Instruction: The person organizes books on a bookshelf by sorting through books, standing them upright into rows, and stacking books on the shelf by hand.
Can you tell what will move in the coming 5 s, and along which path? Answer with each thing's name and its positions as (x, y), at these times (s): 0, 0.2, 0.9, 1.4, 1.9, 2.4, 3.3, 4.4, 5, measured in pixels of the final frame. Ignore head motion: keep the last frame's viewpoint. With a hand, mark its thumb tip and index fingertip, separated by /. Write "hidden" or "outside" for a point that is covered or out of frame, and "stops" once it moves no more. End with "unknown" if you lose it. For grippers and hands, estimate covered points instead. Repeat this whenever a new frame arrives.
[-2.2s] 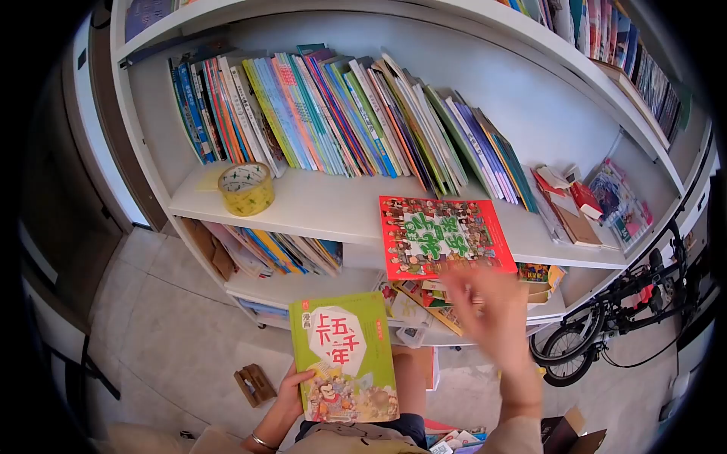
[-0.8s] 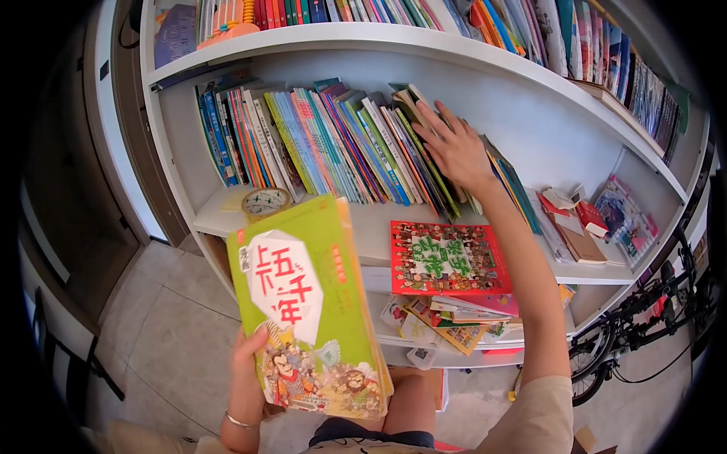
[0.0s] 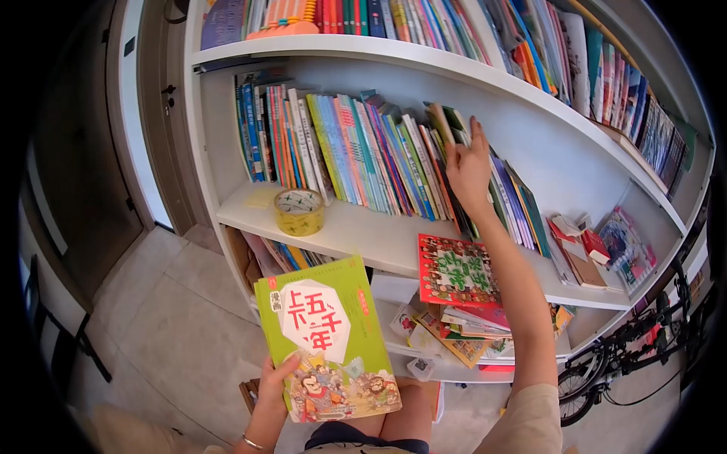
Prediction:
stack of green comic history books: (327, 340) (325, 350) (292, 366) (310, 365) (310, 372) (306, 375) (268, 328) (351, 172) (342, 133)
green comic history book: (445, 136) (418, 108) (320, 315) (323, 352) (322, 362) (317, 365) (289, 322) (355, 187) (349, 152)
green comic history book: hidden hidden (405, 162) (405, 162) (422, 161) (389, 131) (325, 351) (360, 215) (362, 184)
left hand: (298, 358)/(298, 343) (298, 366)/(296, 352) (292, 360)/(295, 349) (290, 367)/(296, 353) (288, 374)/(294, 362) (288, 376)/(290, 363) (279, 372)/(287, 362) (281, 206)/(268, 186) (318, 178)/(302, 163)
right hand: (448, 147)/(454, 152) (437, 122)/(444, 125) (360, 282)/(358, 285) (438, 179)/(443, 161) (453, 176)/(455, 174) (440, 143)/(442, 141) (308, 399)/(297, 378) (378, 230)/(417, 192) (379, 192)/(412, 171)

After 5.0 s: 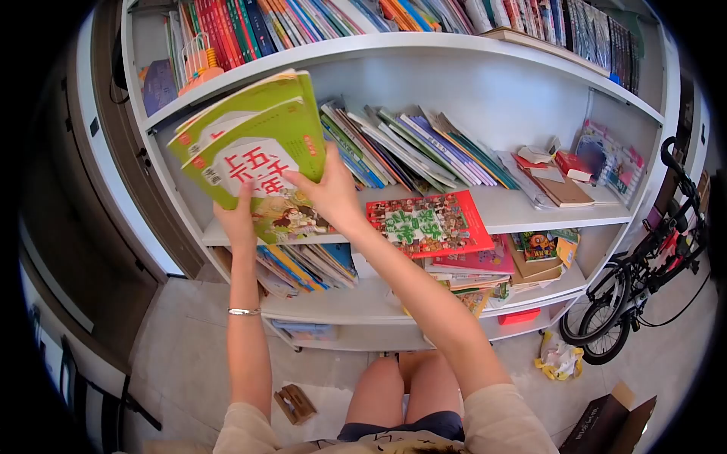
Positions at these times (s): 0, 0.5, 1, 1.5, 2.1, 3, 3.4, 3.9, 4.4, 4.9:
stack of green comic history books: (248, 142) (302, 144) (304, 162) (239, 178) (497, 158) (475, 153) (486, 149) stops
green comic history book: (252, 153) (298, 154) (304, 163) (241, 177) (503, 157) (483, 149) (489, 145) stops
green comic history book: (261, 173) (299, 167) (305, 166) (241, 177) (502, 157) (488, 147) (494, 143) stops
green panda book: hidden hidden hidden (371, 130) (371, 130) (371, 130) (371, 130) (367, 121) (363, 119) (364, 110)
left hand: (249, 181)/(238, 175) (284, 167)/(272, 158) (296, 176)/(282, 166) (239, 203)/(234, 195) (508, 186)/(483, 173) (416, 146)/(397, 163) (378, 132)/(356, 143) (363, 110)/(357, 112) (367, 108)/(364, 115) (372, 136)/(364, 118)
right hand: (288, 175)/(316, 149) (314, 155)/(335, 143) (322, 165)/(343, 150) (311, 194)/(323, 124) (542, 195)/(546, 184) (504, 152)/(502, 147) (501, 139)/(504, 130) (404, 144)/(406, 128) (383, 147)/(390, 146) (358, 116)/(366, 112)

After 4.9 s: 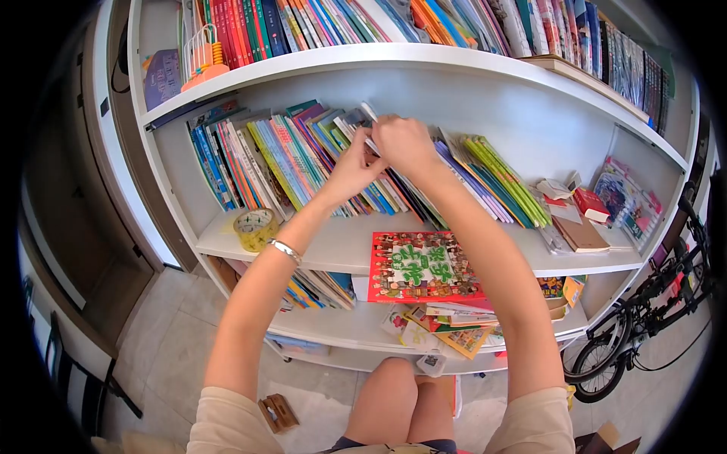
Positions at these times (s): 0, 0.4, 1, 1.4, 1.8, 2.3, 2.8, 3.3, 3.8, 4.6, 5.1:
red picture book: (423, 267) (423, 267) (423, 267) (423, 267) (436, 316) (450, 373) (427, 377) (430, 376) (424, 378) (457, 375) (515, 355)
green panda book: (381, 127) (318, 102) (607, 290) (480, 412) (468, 409) (558, 330) (552, 299) (532, 307) (553, 351) (488, 422) (488, 422)
left hand: (387, 159)/(380, 138) (393, 170)/(380, 136) (412, 296)/(402, 268) (463, 399)/(472, 397) (470, 394)/(478, 387) (448, 367)/(450, 362) (409, 391)/(404, 382) (404, 389)/(404, 381) (387, 375)/(386, 363) (419, 385)/(415, 363) (432, 386)/(448, 390)
right hand: (374, 136)/(383, 132) (344, 122)/(360, 131) (706, 266)/(710, 246) (466, 448)/(476, 432) (506, 430)/(514, 412) (572, 356)/(574, 347) (573, 290)/(574, 286) (550, 291)/(562, 284) (577, 373)/(574, 370) (497, 418)/(501, 414) (491, 373)/(500, 359)

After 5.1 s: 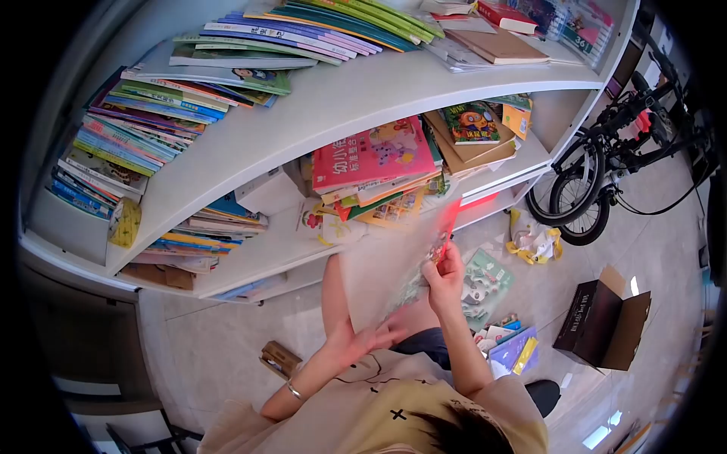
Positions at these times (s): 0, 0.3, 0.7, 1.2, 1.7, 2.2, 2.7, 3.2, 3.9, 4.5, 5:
red picture book: (437, 238) (405, 232) (362, 250) (349, 17) (269, 14) outside outside stops
light blue farm picture book: (210, 70) (210, 70) (210, 70) (210, 70) (188, 69) (188, 70) (187, 67) (180, 70) (144, 83) (127, 144) (131, 139)
left hand: (357, 297)/(386, 292) (356, 296)/(358, 270) (289, 230)/(304, 222) (173, 96)/(183, 103) (161, 57)/(172, 68) (161, 57)/(171, 74) (161, 57)/(172, 72) (161, 57)/(168, 75) (101, 88)/(113, 89) (69, 181)/(73, 172) (52, 166)/(59, 156)
right hand: (426, 259)/(435, 236) (430, 250)/(438, 236) (448, 255)/(454, 206) (442, 27)/(430, 21) (367, 1)/(359, 2) outside outside (239, 59)/(226, 47) (222, 28)/(221, 13) stops

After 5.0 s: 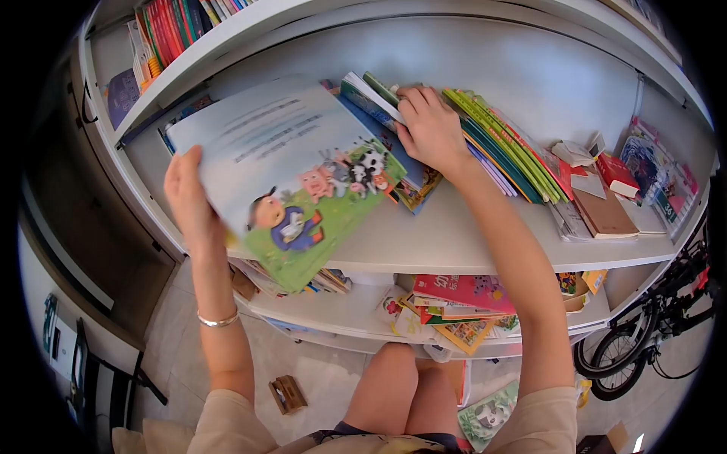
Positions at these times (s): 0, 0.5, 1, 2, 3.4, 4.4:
light blue farm picture book: (290, 182) (370, 126) (355, 130) (372, 140) (365, 129) (328, 103)
row of thin colorful books: (217, 150) (217, 150) (217, 150) (239, 157) (262, 151) (251, 136)
left hand: (194, 147)/(204, 140) (344, 87)/(346, 97) (335, 94)/(337, 102) (373, 189)/(388, 180) (211, 122)/(199, 120) (340, 154)/(328, 127)
right hand: (402, 123)/(405, 108) (400, 122)/(405, 108) (369, 152)/(382, 133) (392, 210)/(416, 158) (359, 144)/(369, 143) (345, 152)/(350, 153)

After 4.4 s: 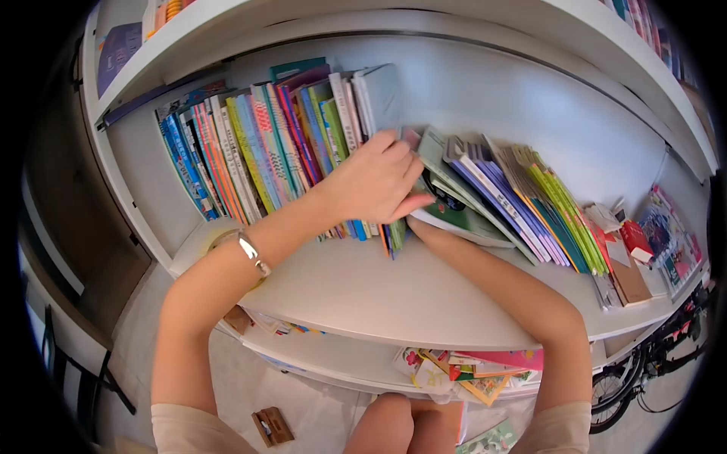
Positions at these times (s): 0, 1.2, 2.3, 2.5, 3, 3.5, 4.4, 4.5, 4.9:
light blue farm picture book: (384, 125) (411, 150) (420, 146) (421, 144) (425, 139) (424, 135) (431, 135) (431, 132) (393, 126)
orange picture book: (389, 236) (389, 236) (389, 236) (389, 236) (397, 167) (393, 163) (399, 154) (408, 168) (335, 298)
row of thin colorful books: (282, 148) (298, 164) (298, 151) stops
left hand: (420, 203)/(409, 164) (422, 213)/(438, 150) (397, 231)/(415, 218) (395, 227)/(407, 216) (400, 246)/(413, 230) (403, 251)/(425, 239) (402, 211)/(410, 195) (408, 234)/(427, 216) (197, 365)/(198, 358)
right hand: (396, 190)/(396, 189) (468, 209)/(470, 201) (429, 211)/(436, 167) (431, 209)/(438, 166) (436, 198)/(442, 164) (439, 197)/(444, 165) (442, 196)/(445, 165) (441, 196)/(444, 164) (391, 239)/(408, 192)

